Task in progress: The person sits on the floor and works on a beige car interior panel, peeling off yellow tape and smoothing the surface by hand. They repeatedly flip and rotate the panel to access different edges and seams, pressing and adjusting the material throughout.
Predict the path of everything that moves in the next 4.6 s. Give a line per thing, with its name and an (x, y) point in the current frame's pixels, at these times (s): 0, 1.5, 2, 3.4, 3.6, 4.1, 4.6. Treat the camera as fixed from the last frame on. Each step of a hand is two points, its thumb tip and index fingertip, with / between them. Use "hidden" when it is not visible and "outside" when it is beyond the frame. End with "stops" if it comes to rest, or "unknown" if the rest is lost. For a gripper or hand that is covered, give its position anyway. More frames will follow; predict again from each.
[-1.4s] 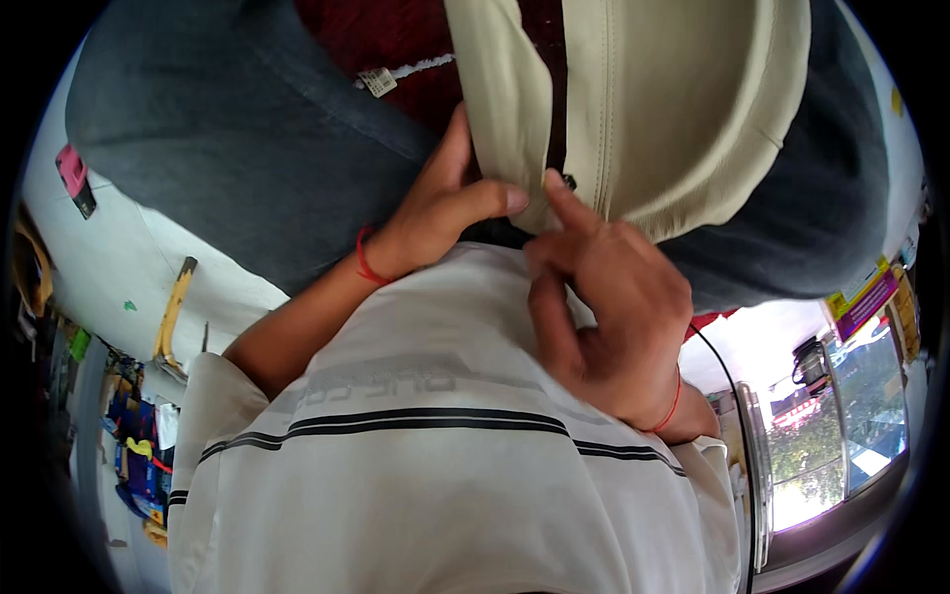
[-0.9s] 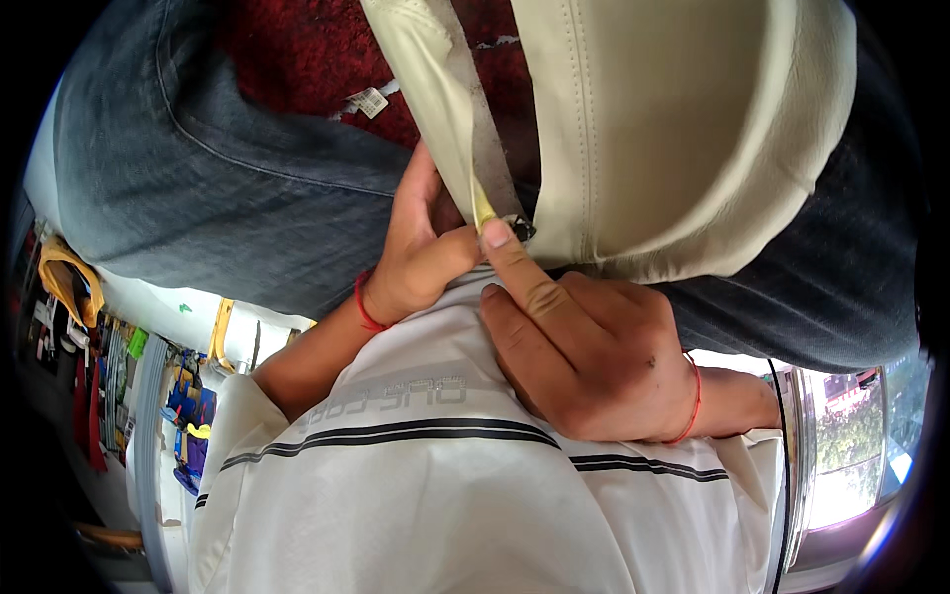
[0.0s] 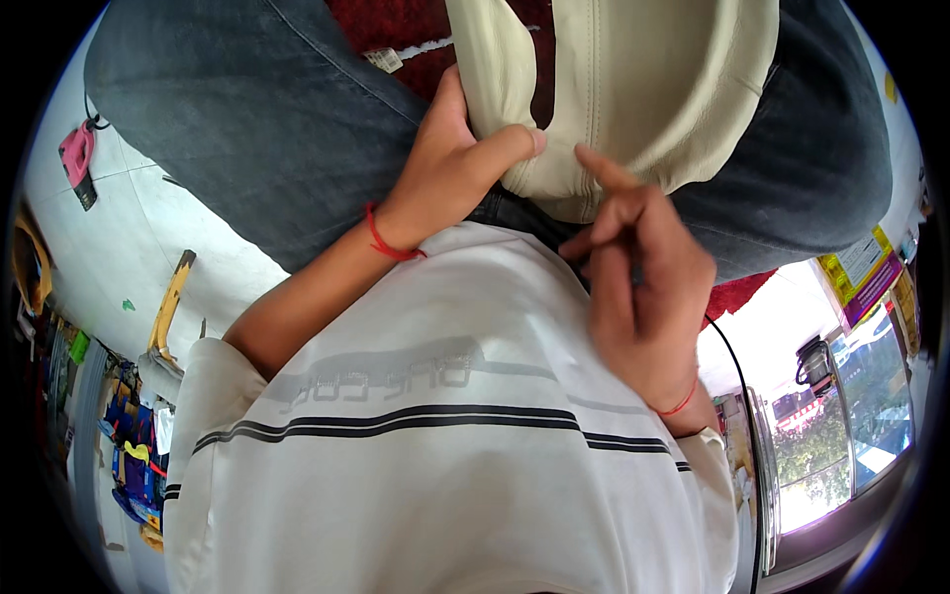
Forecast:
beige leather-covered car interior panel: (623, 74) (614, 83) (635, 55) (639, 48) (637, 53) (635, 82) (627, 98)
left hand: (535, 134)/(510, 75) (531, 119)/(516, 96) (537, 99)/(533, 59) (546, 131)/(533, 59) (545, 131)/(530, 63) (540, 160)/(575, 85) (544, 176)/(561, 123)
right hand: (611, 242)/(596, 233) (548, 189)/(547, 127) (565, 172)/(578, 127) (567, 144)/(585, 119) (572, 150)/(587, 121) (593, 124)/(570, 119) (684, 188)/(722, 140)

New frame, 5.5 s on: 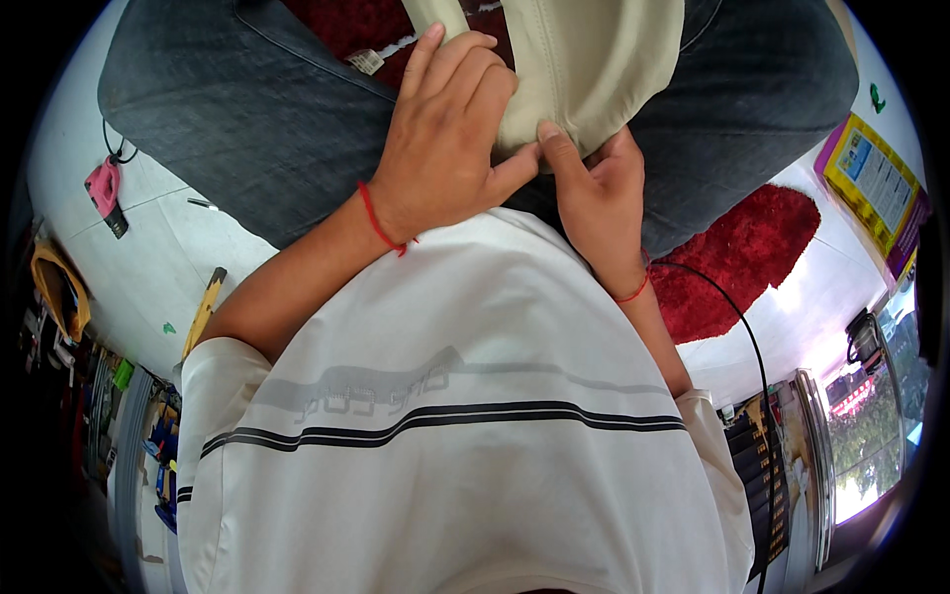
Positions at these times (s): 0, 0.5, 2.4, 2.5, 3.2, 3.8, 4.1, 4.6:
beige leather-covered car interior panel: (576, 52) (550, 58) (577, 58) (579, 61) (550, 61) outside hidden hidden
left hand: (527, 141)/(515, 88) (510, 147)/(499, 98) (513, 151)/(524, 92) (511, 152)/(524, 92) (479, 141)/(503, 85) (601, 101)/outside (624, 48)/outside (677, 52)/outside
right hand: (548, 133)/(555, 107) (534, 133)/(549, 97) (554, 143)/(551, 141) (547, 153)/(546, 139) (526, 164)/(522, 120) (668, 73)/(630, 15) (703, 92)/outside (754, 1)/outside

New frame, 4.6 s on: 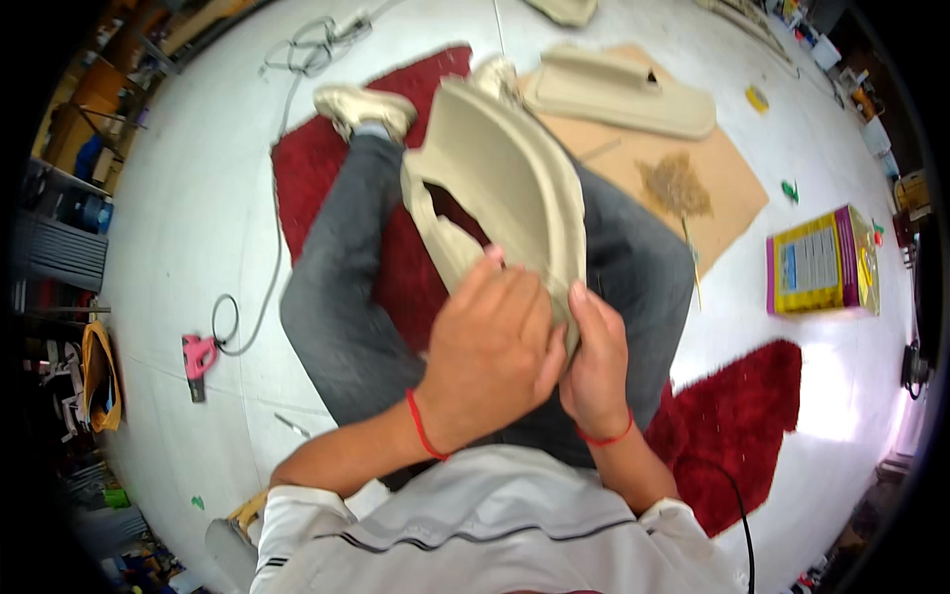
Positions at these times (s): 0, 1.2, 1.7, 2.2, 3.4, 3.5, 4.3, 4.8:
beige leather-covered car interior panel: (502, 200) (510, 190) (532, 222) (549, 233) (541, 186) (535, 187) (528, 213) (512, 223)
left hand: (548, 335)/(548, 293) (570, 275)/(557, 273) (572, 337)/(556, 263) (563, 351)/(577, 273) (603, 294)/(623, 224) (593, 298)/(618, 228) (579, 316)/(624, 239) (590, 316)/(617, 221)
right hand: (577, 290)/(538, 287) (605, 246)/(562, 242) (598, 282)/(573, 279) (626, 279)/(587, 262) (645, 251)/(637, 273) (641, 247)/(629, 272) (628, 253)/(630, 216) (634, 259)/(634, 231)

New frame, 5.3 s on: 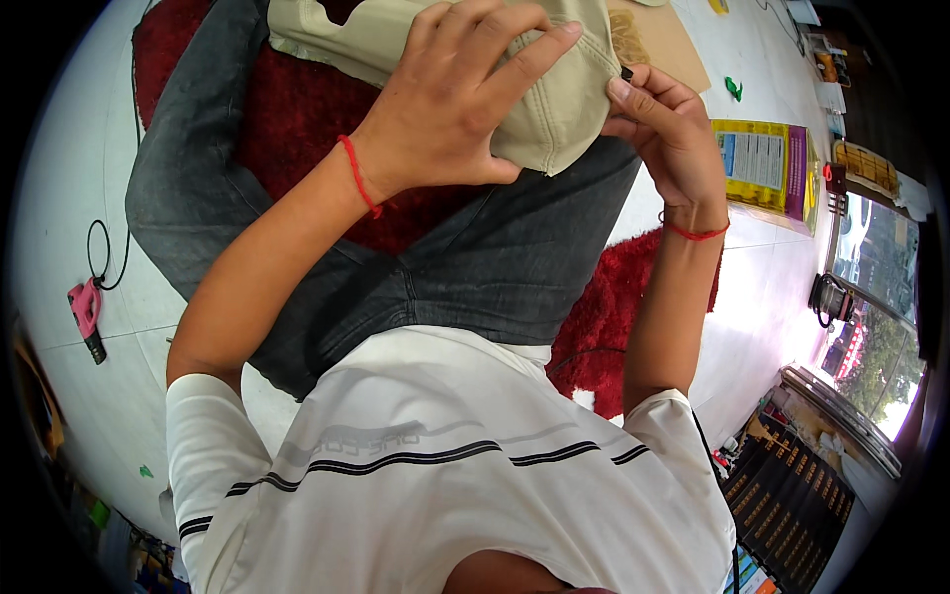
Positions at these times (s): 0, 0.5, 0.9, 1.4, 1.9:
beige leather-covered car interior panel: (423, 15) (436, 33) (437, 49) stops
left hand: (522, 151)/(580, 25) (540, 150)/(597, 43) (537, 154)/(591, 59) stops
right hand: (618, 82)/(608, 82) (616, 101)/(625, 109) (606, 115)/(613, 127) (605, 109)/(606, 114) (597, 105)/(633, 74)

